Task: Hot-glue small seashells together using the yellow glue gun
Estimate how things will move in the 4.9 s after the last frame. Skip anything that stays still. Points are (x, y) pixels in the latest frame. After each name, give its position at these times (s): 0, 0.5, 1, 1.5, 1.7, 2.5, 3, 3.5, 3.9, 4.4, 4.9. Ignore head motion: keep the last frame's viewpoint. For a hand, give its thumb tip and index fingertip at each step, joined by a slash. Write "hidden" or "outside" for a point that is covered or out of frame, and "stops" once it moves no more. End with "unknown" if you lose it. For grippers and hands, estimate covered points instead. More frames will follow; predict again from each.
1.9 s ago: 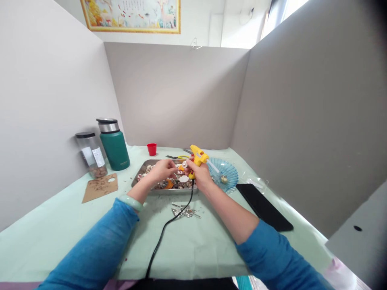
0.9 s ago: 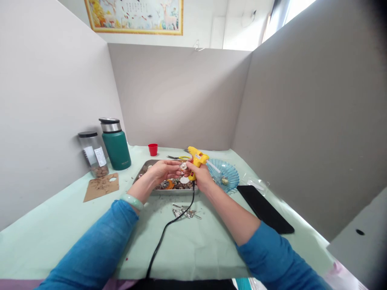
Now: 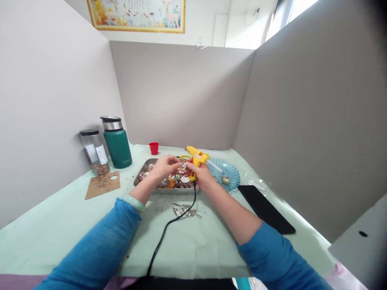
small seashell cluster: (184, 166) (184, 166) (182, 169) (172, 160) stops
left hand: (184, 165)/(180, 166) (183, 163)/(181, 166) (183, 165)/(181, 164) (173, 157)/(171, 158) stops
right hand: (184, 163)/(188, 161) (186, 162)/(189, 161) (184, 164)/(186, 162) (186, 160)/(183, 167) (189, 161)/(183, 171) (185, 165)/(181, 175) stops

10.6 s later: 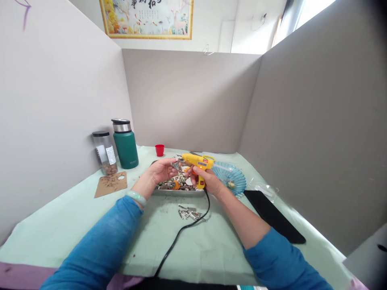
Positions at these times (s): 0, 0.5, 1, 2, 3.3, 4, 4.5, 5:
small seashell cluster: (178, 164) (177, 162) (187, 165) (187, 162) (186, 164) (186, 163) (188, 167) (188, 169)
left hand: (179, 161)/(178, 160) (176, 158)/(176, 159) (189, 160)/(186, 162) (187, 161)/(185, 161) (185, 164)/(186, 167) (185, 159)/(187, 163) (188, 165)/(188, 165) (187, 166)/(187, 162)
right hand: (193, 167)/(187, 175) (193, 169)/(187, 176) (191, 164)/(192, 164) (194, 164)/(196, 162) (191, 168)/(192, 165) stops

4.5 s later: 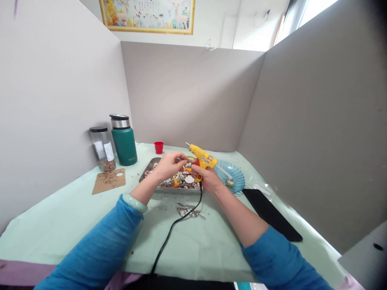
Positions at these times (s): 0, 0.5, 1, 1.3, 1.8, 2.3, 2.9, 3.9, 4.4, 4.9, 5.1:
left hand: (188, 162)/(188, 163) (187, 164)/(187, 160) (188, 158)/(187, 162) (191, 163)/(188, 163) (192, 164)/(191, 162) (190, 163)/(189, 160) (193, 165)/(190, 158) (194, 170)/(188, 163) (188, 159)/(187, 158) (192, 166)/(191, 160) (193, 168)/(191, 161)

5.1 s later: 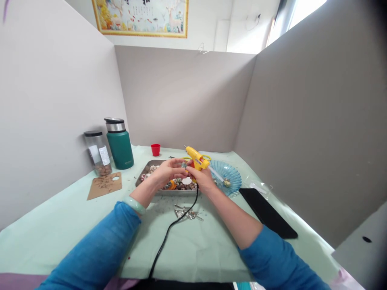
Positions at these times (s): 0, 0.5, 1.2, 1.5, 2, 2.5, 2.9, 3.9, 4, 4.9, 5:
left hand: (189, 170)/(187, 162) (184, 162)/(186, 158) (187, 163)/(184, 165) (187, 163)/(184, 165) (178, 165)/(178, 167) (174, 167)/(175, 165) (175, 168)/(177, 164) (178, 169)/(181, 163) (179, 169)/(180, 163) (182, 166)/(178, 163) (183, 168)/(180, 164)

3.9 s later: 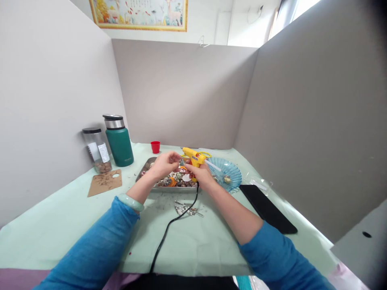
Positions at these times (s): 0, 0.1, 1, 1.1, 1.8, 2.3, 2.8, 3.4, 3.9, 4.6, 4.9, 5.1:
left hand: (178, 166)/(181, 160) (178, 166)/(180, 160) (182, 163)/(178, 160) (183, 164)/(180, 161) (184, 162)/(182, 160) (186, 159)/(179, 165) (183, 164)/(180, 164) (176, 160)/(179, 162) (178, 162)/(181, 166) (183, 163)/(183, 163) stops

